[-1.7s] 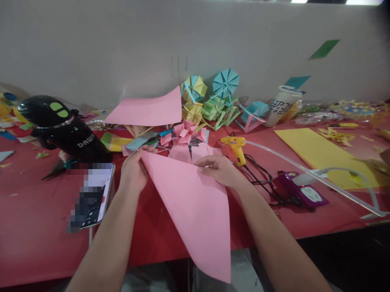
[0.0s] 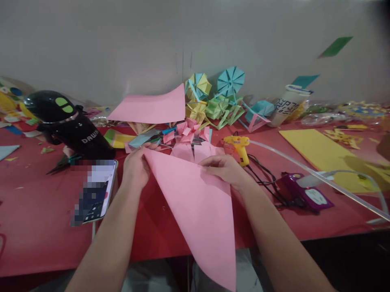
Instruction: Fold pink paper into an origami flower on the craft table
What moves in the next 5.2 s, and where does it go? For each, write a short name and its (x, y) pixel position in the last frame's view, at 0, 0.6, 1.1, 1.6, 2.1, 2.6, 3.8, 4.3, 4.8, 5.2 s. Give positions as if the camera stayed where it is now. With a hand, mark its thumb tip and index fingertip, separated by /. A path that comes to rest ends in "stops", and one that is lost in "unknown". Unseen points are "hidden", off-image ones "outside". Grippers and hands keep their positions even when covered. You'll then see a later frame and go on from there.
large pink paper sheet: (200, 203) (188, 193) (190, 194) (190, 200) (199, 198) (202, 200) (200, 202) (193, 188) (189, 180) (188, 173)
left hand: (146, 147)/(148, 144) (167, 156)/(161, 148) (154, 146)/(153, 150) (151, 147)/(151, 147) stops
right hand: (201, 171)/(198, 165) (202, 167)/(200, 161) (202, 172)/(200, 164) (202, 176)/(199, 169) (206, 176)/(203, 170) (208, 176)/(206, 172) (208, 178)/(204, 172) (203, 169)/(203, 164) (206, 164)/(207, 158) (208, 159)/(209, 154)

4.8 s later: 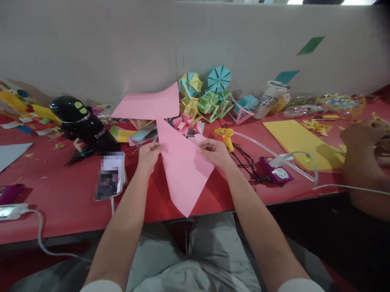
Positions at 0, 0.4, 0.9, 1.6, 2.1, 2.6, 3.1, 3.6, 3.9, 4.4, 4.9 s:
large pink paper sheet: (184, 165) (183, 159) (182, 155) (184, 148) (188, 142) (188, 141) (188, 149) (186, 164) (187, 166) (178, 171) (179, 175)
left hand: (168, 144)/(165, 146) (168, 145)/(165, 144) (165, 143)/(165, 146) (163, 144)/(164, 146) (168, 146)/(166, 153) (163, 148)/(164, 150) (162, 150)/(161, 154) (161, 154)/(163, 156) (167, 154)/(167, 155) (162, 151)/(164, 155) (168, 153)/(173, 151)
right hand: (197, 151)/(198, 147) (199, 147)/(200, 144) (199, 146)/(201, 142) (201, 142)/(204, 139) (208, 138)/(211, 135) (207, 138)/(210, 135) (205, 141)/(207, 134) (199, 146)/(202, 137) (201, 146)/(206, 138) (196, 139)/(196, 120) (174, 148)/(173, 152)

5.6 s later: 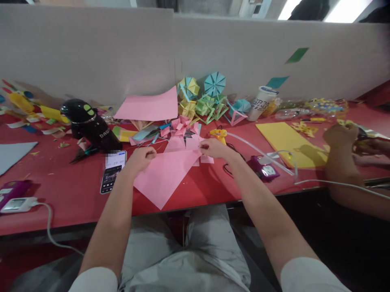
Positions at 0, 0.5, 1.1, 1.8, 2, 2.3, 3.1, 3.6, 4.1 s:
large pink paper sheet: (166, 173) (166, 172) (173, 180) (183, 163) (186, 157) (183, 146) (176, 152) (173, 151) (177, 151)
left hand: (154, 155)/(155, 158) (154, 155)/(155, 158) (179, 152)/(181, 153) (160, 155)/(161, 156) (157, 153)/(157, 154) (153, 146)/(152, 145) (164, 154)/(161, 147) (159, 152)/(157, 144) (157, 148)/(155, 145)
right hand: (202, 150)/(201, 153) (210, 143)/(207, 145) (191, 149)/(189, 153) (207, 140)/(202, 141) unknown

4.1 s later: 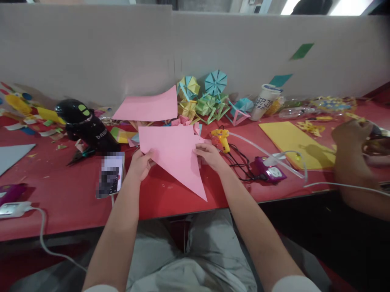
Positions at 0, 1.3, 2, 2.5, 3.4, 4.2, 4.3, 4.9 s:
large pink paper sheet: (177, 152) (186, 179) (179, 157) (179, 163) (180, 161) (182, 159) (183, 157) (184, 155)
left hand: (156, 149)/(154, 146) (177, 165)/(177, 166) (173, 153)/(169, 156) (176, 152)/(172, 150) (173, 148)/(171, 145) (168, 145)/(170, 144) (166, 143)/(169, 144) (166, 142)/(167, 141)
right hand: (193, 151)/(194, 150) (189, 161)/(185, 159) (191, 149)/(191, 143) (184, 155)/(184, 148) (183, 155)/(184, 146) (187, 153)/(189, 150) (189, 152)/(191, 147) (192, 152)/(196, 154)

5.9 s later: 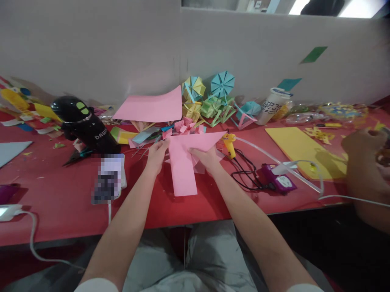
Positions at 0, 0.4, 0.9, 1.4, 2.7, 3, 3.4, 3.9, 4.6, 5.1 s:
large pink paper sheet: (185, 154) (187, 153) (187, 150) (193, 144) (202, 137) (195, 136) (194, 157) (188, 172) (190, 172) (190, 176)
left hand: (172, 141)/(171, 146) (177, 146)/(174, 149) (176, 146)/(175, 150) (181, 151)/(178, 153) (179, 155)/(178, 158) (166, 151)/(168, 153) (162, 156)/(163, 159) (163, 157)/(165, 160) (167, 152)/(166, 154) (169, 158)/(170, 158)
right hand: (189, 149)/(192, 141) (192, 148)/(194, 143) (194, 146)/(196, 141) (199, 142)/(201, 138) unknown

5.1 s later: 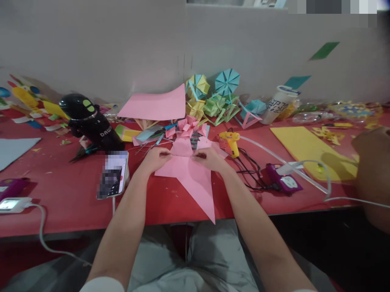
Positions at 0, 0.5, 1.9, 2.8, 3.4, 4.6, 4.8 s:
large pink paper sheet: (193, 174) (193, 174) (189, 166) (193, 161) (198, 151) (183, 167) (185, 166)
left hand: (172, 156)/(173, 156) (174, 157)/(176, 159) (163, 152)/(166, 152) (165, 153)/(166, 155) (164, 152)/(164, 155) (171, 161)/(183, 144) (169, 160)/(179, 144)
right hand: (193, 158)/(193, 160) (191, 160)/(188, 160) (196, 150)/(196, 153) (203, 146)/(200, 147) (215, 138)/(213, 142) (198, 149)/(198, 152) (198, 155)/(197, 155)

